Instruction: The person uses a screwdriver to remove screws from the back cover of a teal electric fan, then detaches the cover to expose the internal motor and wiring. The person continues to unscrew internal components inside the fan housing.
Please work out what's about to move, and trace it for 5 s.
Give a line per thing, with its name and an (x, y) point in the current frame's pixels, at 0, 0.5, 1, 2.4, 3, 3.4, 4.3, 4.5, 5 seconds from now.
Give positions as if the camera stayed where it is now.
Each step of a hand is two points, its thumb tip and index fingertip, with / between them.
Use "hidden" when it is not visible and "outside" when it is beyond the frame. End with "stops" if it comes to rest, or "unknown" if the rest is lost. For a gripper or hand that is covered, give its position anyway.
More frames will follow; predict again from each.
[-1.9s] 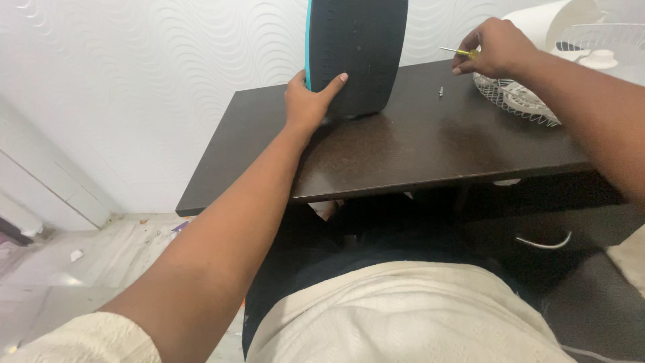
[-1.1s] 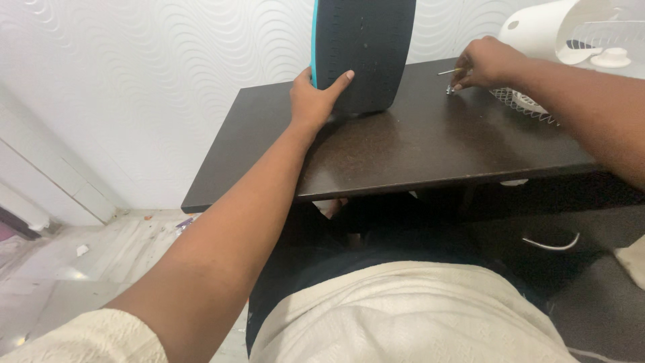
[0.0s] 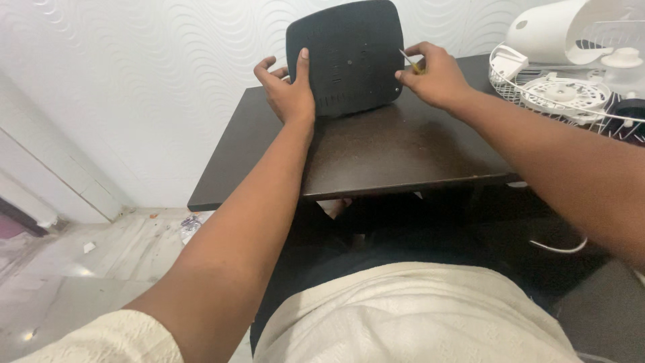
teal fan base housing: hidden hidden hidden (295, 66) (297, 70) (307, 67) (310, 58) (303, 62) (304, 63)
black vented base cover: (346, 56) (345, 53) (337, 54) (343, 51) (343, 53) (349, 52) (360, 54) (345, 50) (347, 51)
yellow-handled screwdriver: (413, 65) (406, 81) (396, 93) (397, 104) (394, 106) (393, 108) (376, 117) (381, 104) (388, 102)
small silver screw: (396, 90) (388, 94) (372, 101) (368, 104) (367, 107) (367, 108) (359, 107) stops
left hand: (306, 53)/(272, 61) (317, 80)/(287, 67) (327, 78)/(308, 76) (344, 74)/(324, 73) (344, 77)/(327, 73) (351, 88)/(328, 68) (356, 77)/(341, 65) (344, 77)/(322, 65) (347, 77)/(323, 65)
right hand: (399, 75)/(409, 55) (390, 99)/(401, 87) (397, 108)/(396, 88) (386, 108)/(393, 102) (384, 108)/(393, 105) (382, 110)/(388, 108) (372, 132)/(392, 103) (376, 108)/(395, 97) (390, 97)/(397, 98)

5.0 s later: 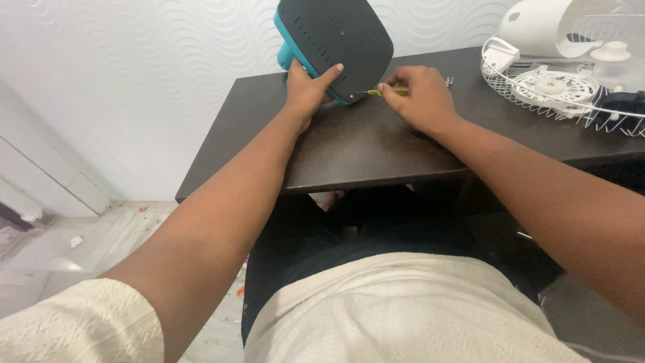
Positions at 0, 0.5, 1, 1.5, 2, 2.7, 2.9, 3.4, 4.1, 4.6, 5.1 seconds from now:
yellow-handled screwdriver: (379, 92) (376, 91) (376, 95) (375, 88) (364, 89) (348, 90) (344, 90) (353, 95) (366, 103) stops
small silver screw: (351, 97) (350, 96) (351, 97) (346, 96) (339, 100) stops
left hand: (338, 67)/(315, 55) (339, 68)/(311, 52) (340, 67)/(313, 53) (343, 78)/(309, 48) (340, 79)/(310, 55) (338, 77)/(309, 56) (339, 77)/(309, 57) (339, 79)/(312, 58) stops
right hand: (382, 86)/(389, 87) (378, 88)/(386, 88) (376, 93)/(382, 93) (365, 90)/(385, 96) (351, 93)/(368, 88) (350, 101)/(347, 84) (348, 97)/(350, 86) (351, 91)/(370, 99) (351, 101)/(362, 100) (352, 111)/(355, 102) (359, 112)/(355, 103)

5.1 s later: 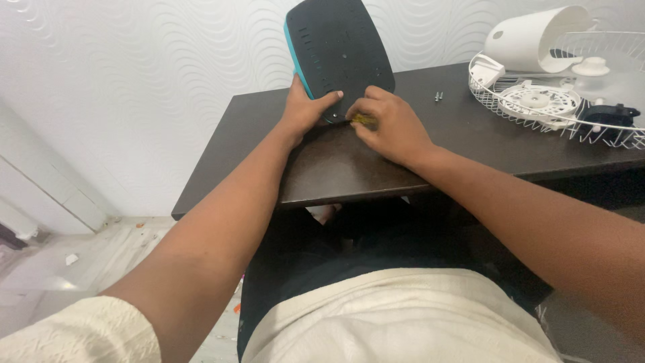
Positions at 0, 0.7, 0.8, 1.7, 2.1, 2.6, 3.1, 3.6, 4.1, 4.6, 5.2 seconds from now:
teal fan base housing: (294, 58) (293, 58) (293, 59) (311, 59) stops
black vented base cover: (341, 56) (338, 54) (338, 55) (353, 56) stops
yellow-handled screwdriver: (359, 119) (362, 116) (363, 117) (361, 100) (362, 106) (364, 109) (363, 111) (361, 114) (363, 112) (360, 116) (408, 78)
small silver screw: (335, 116) (338, 112) (338, 113) (350, 119) (357, 119) (356, 120) (355, 120) hidden hidden hidden hidden
left hand: (338, 96)/(313, 73) (338, 93)/(306, 69) (339, 93)/(303, 66) (339, 84)/(321, 60) stops
right hand: (355, 126)/(352, 118) (351, 119)/(354, 113) (354, 119)/(354, 114) (354, 118)/(360, 106) (359, 119)/(359, 112) (358, 119)/(362, 107) (359, 119)/(364, 109) (362, 122)/(364, 112) (361, 120)/(360, 110) (361, 125)/(365, 115) (403, 94)/(403, 87)

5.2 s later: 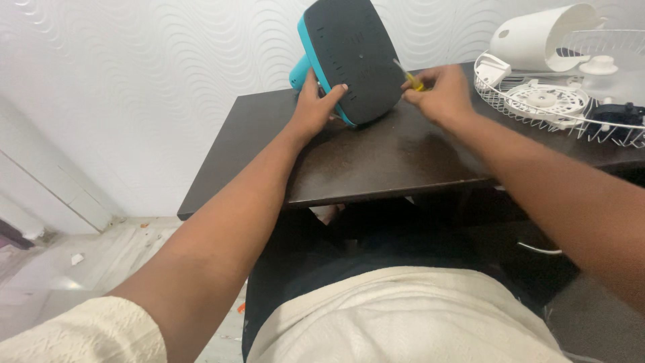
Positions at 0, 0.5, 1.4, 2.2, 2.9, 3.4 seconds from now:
teal fan base housing: (313, 61) (310, 57) (310, 55) (277, 47) (279, 48) (282, 50)
black vented base cover: (356, 59) (354, 56) (355, 55) (328, 62) (330, 63) (333, 59)
yellow-handled screwdriver: (411, 79) (448, 71) (446, 74) (391, 89) (394, 90) (396, 87)
small silver screw: hidden (448, 82) (442, 101) stops
left hand: (343, 87)/(325, 61) (339, 86)/(320, 57) (339, 85)/(320, 56) (282, 61)/(299, 67) (281, 60)/(315, 66) (291, 56)/(318, 64)
right hand: (407, 95)/(407, 88) (450, 85)/(455, 72) (451, 84)/(453, 71) (380, 100)/(382, 98) (383, 101)/(381, 92) (383, 98)/(386, 88)

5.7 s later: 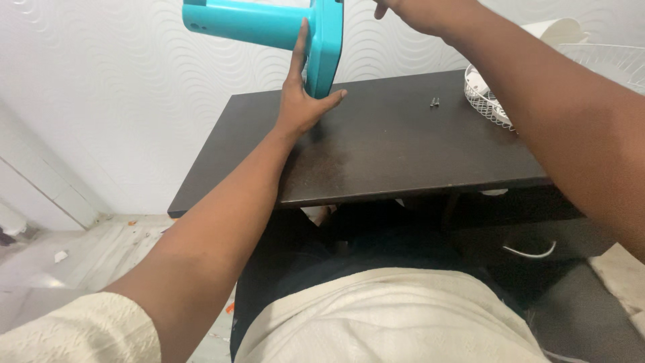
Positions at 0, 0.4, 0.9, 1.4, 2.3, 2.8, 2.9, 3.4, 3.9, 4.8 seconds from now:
teal fan base housing: (297, 32) (323, 40) (316, 67) (294, 61) (263, 73) stops
black vented base cover: (341, 45) (351, 66) (365, 92) (379, 119) stops
yellow-handled screwdriver: hidden hidden (379, 92) (376, 109) (432, 89) (436, 88) (436, 90) (436, 69) (398, 95) (432, 98)
small silver screw: (432, 102) (432, 102) (432, 102) (432, 102) (432, 102) (432, 102) (440, 103) (416, 110) (392, 117) (438, 121)
small silver screw: (437, 101) (437, 101) (437, 101) (437, 101) (437, 101) (437, 101) (445, 104) (419, 110) (395, 115) (463, 115)
left hand: (346, 96)/(305, 25) (314, 54)/(258, 30) (308, 56)/(305, 54) (269, 46)/(283, 49) (214, 88)/(248, 73) (217, 87)/(249, 73) stops

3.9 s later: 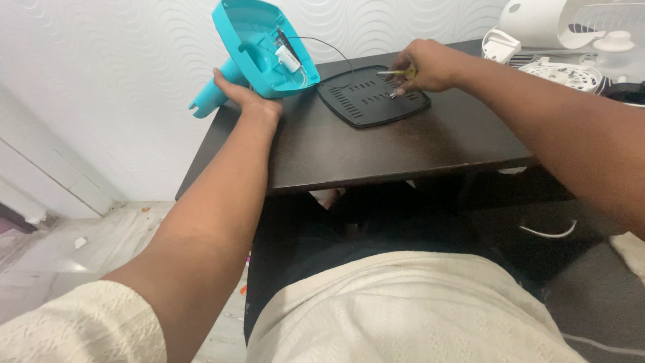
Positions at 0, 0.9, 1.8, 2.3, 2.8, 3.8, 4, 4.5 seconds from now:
teal fan base housing: (261, 52) (262, 53) (271, 54) (286, 48) (295, 55) (353, 55) (349, 56) (349, 51)
black vented base cover: (374, 96) (374, 96) (373, 97) (439, 87) (444, 91) stops
yellow-handled screwdriver: (402, 72) (439, 73) (423, 104) (460, 98) (390, 79) (371, 90) (372, 89) (365, 85)
small silver screw: (393, 95) (443, 97) stops
small silver screw: (397, 93) (471, 89) stops
small silver screw: (444, 82) (444, 83) (481, 101) stops
left hand: (213, 71)/(247, 55) (215, 72)/(248, 58) (221, 73)/(254, 60) (225, 67)/(266, 57) (267, 52)/(289, 46) (336, 67)/(320, 49) (326, 70)/(316, 46) (320, 71)/(310, 58)
right hand: (403, 90)/(397, 78) (451, 84)/(444, 74) (420, 109)/(424, 102) (467, 109)/(482, 109) (375, 84)/(387, 46) (357, 97)/(359, 77) (360, 97)/(365, 76) (369, 94)/(368, 77)

